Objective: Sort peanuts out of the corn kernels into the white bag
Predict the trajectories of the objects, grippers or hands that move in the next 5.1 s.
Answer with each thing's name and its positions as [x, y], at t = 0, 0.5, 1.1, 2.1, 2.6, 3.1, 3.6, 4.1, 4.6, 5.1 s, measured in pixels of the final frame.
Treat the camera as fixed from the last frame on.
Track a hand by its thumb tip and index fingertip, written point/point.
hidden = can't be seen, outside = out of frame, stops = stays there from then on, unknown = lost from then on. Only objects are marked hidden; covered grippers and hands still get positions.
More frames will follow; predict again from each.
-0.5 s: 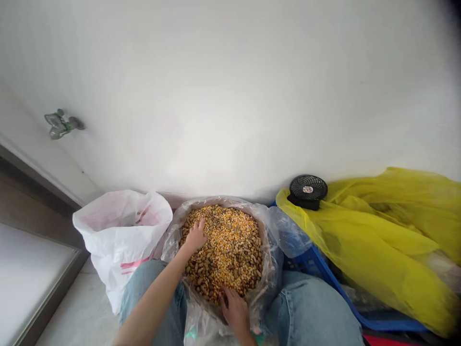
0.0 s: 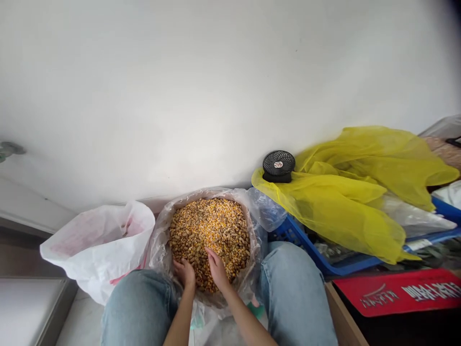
handful of peanuts in shells: hidden [193, 271] [192, 267] [198, 262] [203, 261] [204, 263] [142, 214] hidden hidden hidden
left hand: [182, 259]/[175, 257] [177, 261]/[178, 255] [183, 256]/[189, 253] [190, 254]/[194, 253] [193, 250]/[197, 250] [196, 253]/[198, 254] [131, 210]/[134, 207] [92, 234]/[95, 228] [187, 245]/[189, 243] [190, 261]/[193, 259]
right hand: [208, 255]/[205, 249] [199, 250]/[194, 248] [194, 254]/[190, 254] [204, 255]/[197, 254] [213, 250]/[206, 250] [211, 253]/[203, 255] [148, 200]/[145, 204] [168, 211]/[162, 215] [210, 253]/[206, 250] [213, 252]/[212, 251]

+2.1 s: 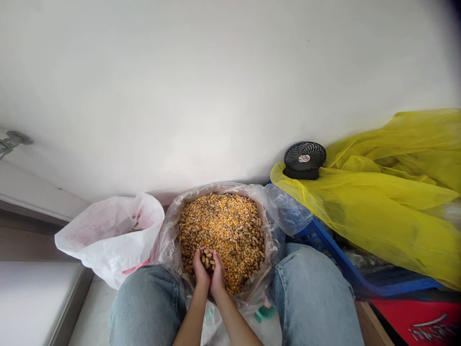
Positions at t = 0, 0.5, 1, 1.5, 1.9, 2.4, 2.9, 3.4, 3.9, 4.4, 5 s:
handful of peanuts in shells: [208, 259] [213, 259] [215, 261] [151, 208] hidden hidden hidden hidden hidden hidden hidden
left hand: [200, 250]/[204, 249] [204, 247]/[207, 247] [207, 250]/[209, 252] [139, 204]/[142, 201] [101, 227]/[105, 220] [197, 242]/[200, 240] [200, 257]/[203, 254] [208, 261]/[209, 259] [206, 264]/[207, 263] [211, 274]/[209, 272] [198, 267]/[200, 254]
right hand: [215, 253]/[207, 251] [225, 248]/[217, 247] [223, 251]/[214, 253] [156, 194]/[153, 198] [177, 206]/[171, 210] [221, 250]/[216, 246] [225, 251]/[224, 249] [236, 263]/[229, 263] [234, 265]/[230, 263] stops

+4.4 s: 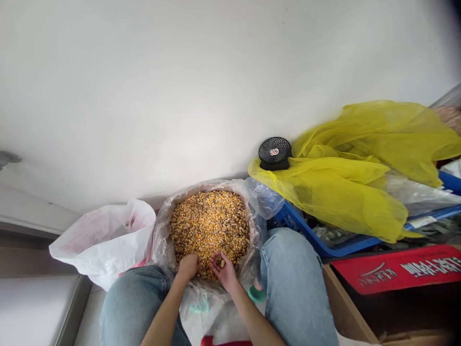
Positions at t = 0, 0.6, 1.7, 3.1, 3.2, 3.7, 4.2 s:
left hand: [202, 265]/[201, 264] [190, 261]/[193, 249] [202, 254]/[202, 251] [203, 262]/[205, 259] [204, 258]/[206, 255] [210, 254]/[211, 253] [208, 251]/[210, 251]

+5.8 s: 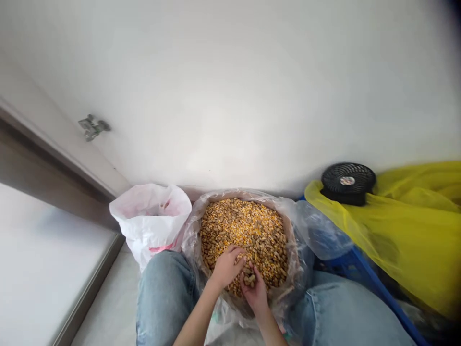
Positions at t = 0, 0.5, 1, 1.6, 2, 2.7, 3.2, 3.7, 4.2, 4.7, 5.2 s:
handful of peanuts in shells: [249, 277] [182, 195] hidden hidden hidden hidden hidden hidden hidden hidden hidden
left hand: [244, 257]/[248, 252] [214, 243]/[217, 242] [224, 249]/[226, 248] [225, 236]/[222, 216] [224, 236]/[227, 223] [236, 246]/[238, 242] [240, 257]/[238, 250] [232, 256]/[244, 250] [234, 256]/[236, 253] [228, 254]/[229, 250] [228, 251]/[231, 251]
right hand: [252, 266]/[252, 263] [201, 184]/[194, 185] [263, 252]/[258, 252] [248, 265]/[248, 267] [248, 264]/[247, 265] [257, 266]/[250, 262] [257, 271]/[255, 268] [255, 270]/[252, 268] stops

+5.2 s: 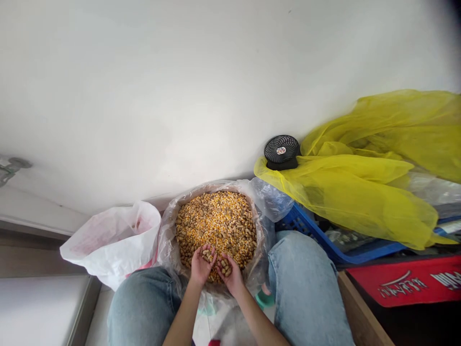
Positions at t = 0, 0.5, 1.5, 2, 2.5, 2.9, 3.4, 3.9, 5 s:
left hand: [202, 248]/[205, 247] [203, 248]/[206, 247] [212, 251]/[211, 246] [209, 249]/[209, 243] [220, 254]/[220, 249] [213, 249]/[216, 247] [214, 248]/[220, 246] [218, 255]/[220, 244] [220, 260]/[224, 249]

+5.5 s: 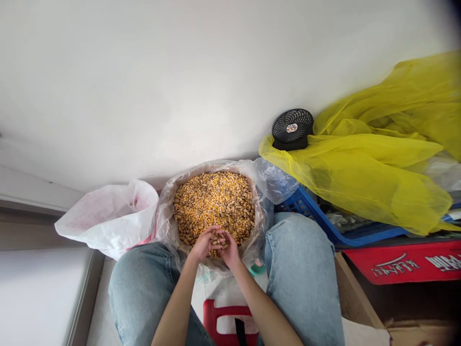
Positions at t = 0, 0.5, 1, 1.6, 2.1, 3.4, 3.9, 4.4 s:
left hand: [216, 237]/[219, 228] [219, 233]/[223, 227] [221, 234]/[226, 228] [194, 222]/[195, 218] [213, 233]/[212, 227] [210, 214]/[211, 219] [205, 228]/[206, 232] [209, 232]/[209, 234]

